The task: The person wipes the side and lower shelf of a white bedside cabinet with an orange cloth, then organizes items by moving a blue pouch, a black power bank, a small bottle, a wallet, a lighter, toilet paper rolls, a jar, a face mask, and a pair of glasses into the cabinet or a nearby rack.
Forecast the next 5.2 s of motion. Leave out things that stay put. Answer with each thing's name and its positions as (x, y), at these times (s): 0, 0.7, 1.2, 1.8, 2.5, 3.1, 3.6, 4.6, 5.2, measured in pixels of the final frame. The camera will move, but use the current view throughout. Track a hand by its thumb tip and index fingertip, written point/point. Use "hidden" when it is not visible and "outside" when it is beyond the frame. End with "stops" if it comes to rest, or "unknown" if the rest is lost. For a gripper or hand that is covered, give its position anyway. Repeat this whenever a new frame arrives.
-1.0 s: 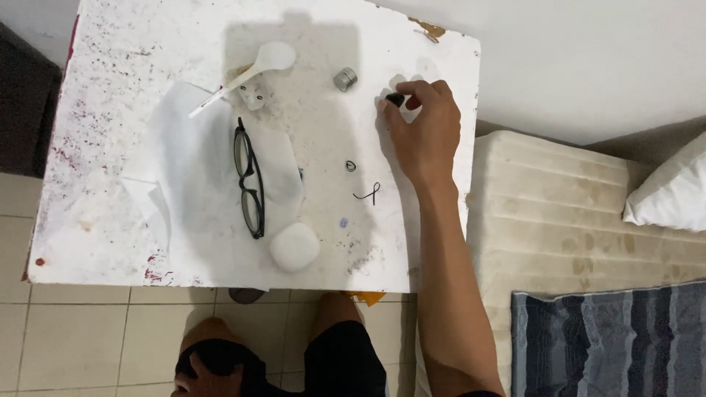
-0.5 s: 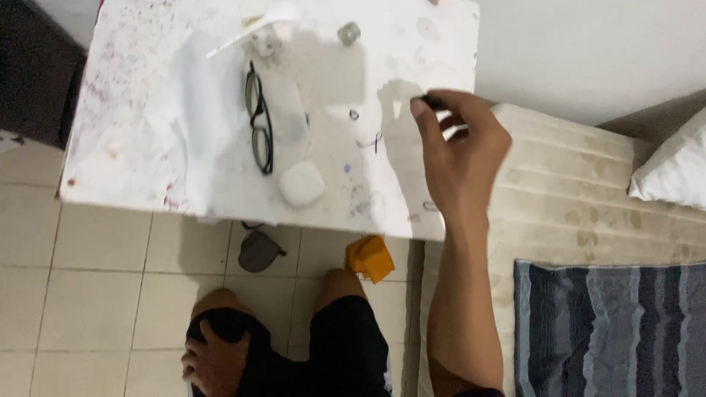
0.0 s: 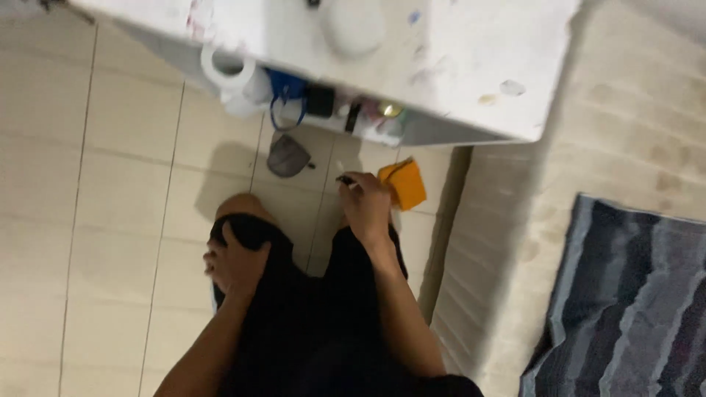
small black object: (345, 180) (325, 173) stops
small silver jar: outside outside outside outside outside (356, 176) (355, 196) (349, 169) (338, 177)
left hand: (270, 245)/(225, 227) (265, 244)/(221, 228) (269, 241)/(225, 223) (254, 238)/(225, 222) (264, 241)/(235, 222) (252, 250)/(223, 224) (256, 250)/(223, 230) stops
right hand: (343, 182)/(345, 174) (325, 173)/(325, 171) (328, 183)/(331, 173) outside outside (351, 183)/(358, 161) (350, 197)/(354, 186) (340, 183)/(338, 171) (372, 146)/(369, 142)

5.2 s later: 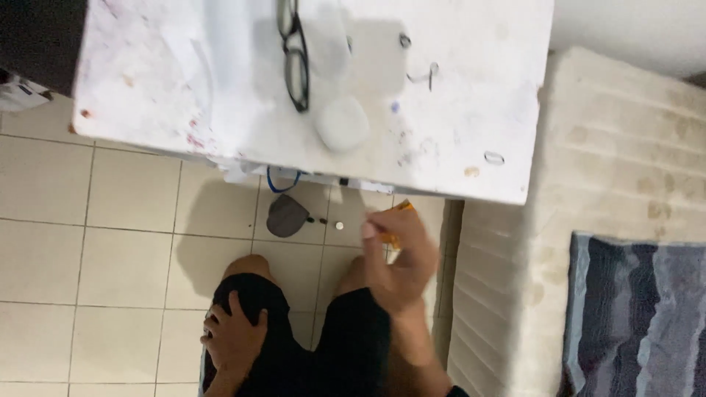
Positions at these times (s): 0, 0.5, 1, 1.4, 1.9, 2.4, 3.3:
black-framed glasses: (292, 42) (292, 42) (313, 23) (259, 188) (243, 221) (249, 209) (203, 300)
right hand: (371, 221)/(367, 219) (281, 59)/(317, 49) (309, 40)/(312, 47) (257, 215)/(262, 210) (247, 233)/(253, 224) (251, 219)/(255, 212) (300, 252)/(299, 244)

